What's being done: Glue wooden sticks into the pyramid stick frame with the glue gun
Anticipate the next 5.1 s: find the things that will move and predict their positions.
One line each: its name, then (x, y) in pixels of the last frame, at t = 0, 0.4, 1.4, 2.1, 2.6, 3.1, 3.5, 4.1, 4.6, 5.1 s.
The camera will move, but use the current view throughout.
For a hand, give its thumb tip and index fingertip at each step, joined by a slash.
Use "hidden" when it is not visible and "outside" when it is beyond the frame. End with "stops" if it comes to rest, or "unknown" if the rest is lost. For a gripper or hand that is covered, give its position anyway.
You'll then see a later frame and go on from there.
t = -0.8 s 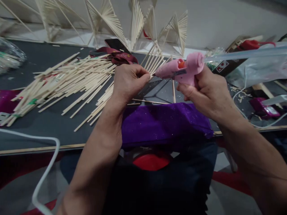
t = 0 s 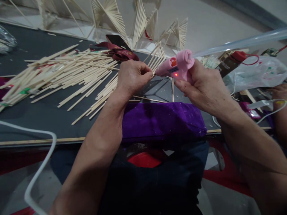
pink hot glue gun: (178, 66) (178, 66) (186, 75) (202, 86) (202, 88) stops
pyramid stick frame with a partial fan of sticks: (156, 66) (155, 66) (157, 70) (161, 70) stops
right hand: (173, 82)/(180, 75) (175, 82)/(179, 75) (183, 90)/(187, 86) (199, 88)/(199, 92) (190, 89)/(187, 89) (171, 83)/(170, 91) stops

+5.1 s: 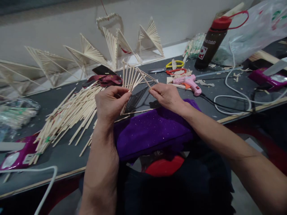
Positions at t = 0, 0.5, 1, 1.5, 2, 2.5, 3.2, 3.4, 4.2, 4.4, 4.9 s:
left hand: (129, 94)/(129, 91) (129, 93)/(130, 92) (129, 93)/(130, 92) (129, 93)/(130, 92) (129, 93)/(131, 92) (129, 93)/(130, 92) (128, 93)/(130, 93) (128, 93)/(130, 93) (123, 91)/(127, 92) (124, 91)/(126, 91) (121, 90)/(124, 91)
right hand: (150, 91)/(152, 97) (149, 91)/(153, 98) (149, 91)/(153, 98) (157, 74)/(155, 77) (145, 73)/(146, 76) (144, 73)/(146, 77) (144, 73)/(147, 78) (144, 73)/(146, 77) (144, 72)/(146, 77) (145, 73)/(146, 77) (148, 70)/(146, 74)

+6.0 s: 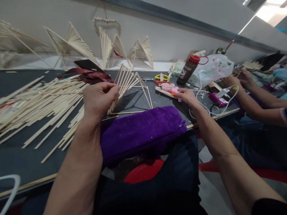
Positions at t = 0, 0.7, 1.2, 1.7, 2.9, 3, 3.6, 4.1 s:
pink hot glue gun: (172, 90) (172, 91) (174, 90) (179, 88) (178, 96) stops
left hand: (117, 89)/(118, 87) (118, 89)/(119, 87) (118, 89)/(119, 86) (118, 88)/(119, 86) (166, 102)/(166, 100) (167, 103)/(167, 99) (168, 104)/(165, 102) (168, 104)/(165, 103)
right hand: (174, 96)/(176, 97) (176, 94)/(177, 93) (176, 97)/(179, 90) (183, 95)/(183, 90) (161, 85)/(161, 84) (162, 85)/(162, 84) (166, 84)/(166, 83) (167, 89)/(166, 90)

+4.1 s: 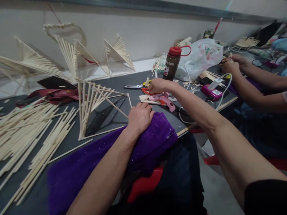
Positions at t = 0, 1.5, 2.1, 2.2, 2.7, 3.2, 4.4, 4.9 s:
pink hot glue gun: (164, 100) (164, 99) (181, 68) (167, 72) (133, 101) (120, 121) (118, 121) (116, 118)
left hand: (154, 112)/(151, 110) (159, 113)/(157, 107) (159, 118)/(161, 114) (155, 132)/(159, 125) (71, 124)/(75, 117) (89, 126)/(88, 118) (87, 125)/(90, 119) (88, 124)/(91, 118)
right hand: (151, 93)/(151, 94) (168, 104)/(172, 109) (177, 92)/(179, 89) (172, 95)/(171, 92) (139, 116)/(137, 110) (124, 133)/(122, 128) (120, 131)/(122, 127) (115, 128)/(123, 125)

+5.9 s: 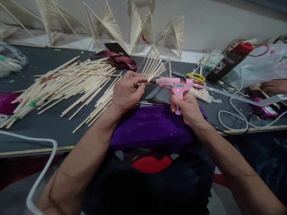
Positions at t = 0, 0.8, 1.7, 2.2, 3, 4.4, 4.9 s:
pink hot glue gun: (177, 87) (175, 91) (177, 93) (177, 93) (194, 90) (206, 90) (205, 93)
left hand: (144, 86)/(149, 83) (143, 86)/(148, 83) (145, 86)/(147, 84) (144, 89)/(146, 83) (135, 81)/(136, 77) (140, 87)/(143, 84) (140, 87)/(141, 85)
right hand: (171, 96)/(174, 99) (168, 104)/(170, 110) (171, 103)/(173, 109) (171, 104)/(172, 109) (182, 101)/(180, 111) (210, 89)/(207, 93) (215, 102)/(214, 96)

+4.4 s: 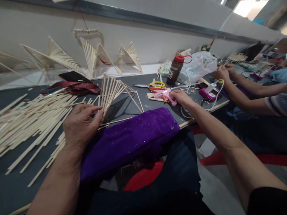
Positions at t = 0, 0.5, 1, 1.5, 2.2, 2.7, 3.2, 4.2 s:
left hand: (103, 111)/(106, 107) (104, 111)/(105, 109) (98, 106)/(103, 101) (107, 105)/(111, 101) (117, 99)/(114, 100) (117, 99)/(115, 98) (117, 98)/(117, 97) (119, 98)/(118, 98)
right hand: (169, 94)/(167, 97) (173, 103)/(172, 98) (137, 111)/(138, 111) (138, 97)/(137, 98) (137, 98)/(135, 97) (137, 99)/(136, 98) (137, 99)/(136, 99) (129, 97)/(129, 96)

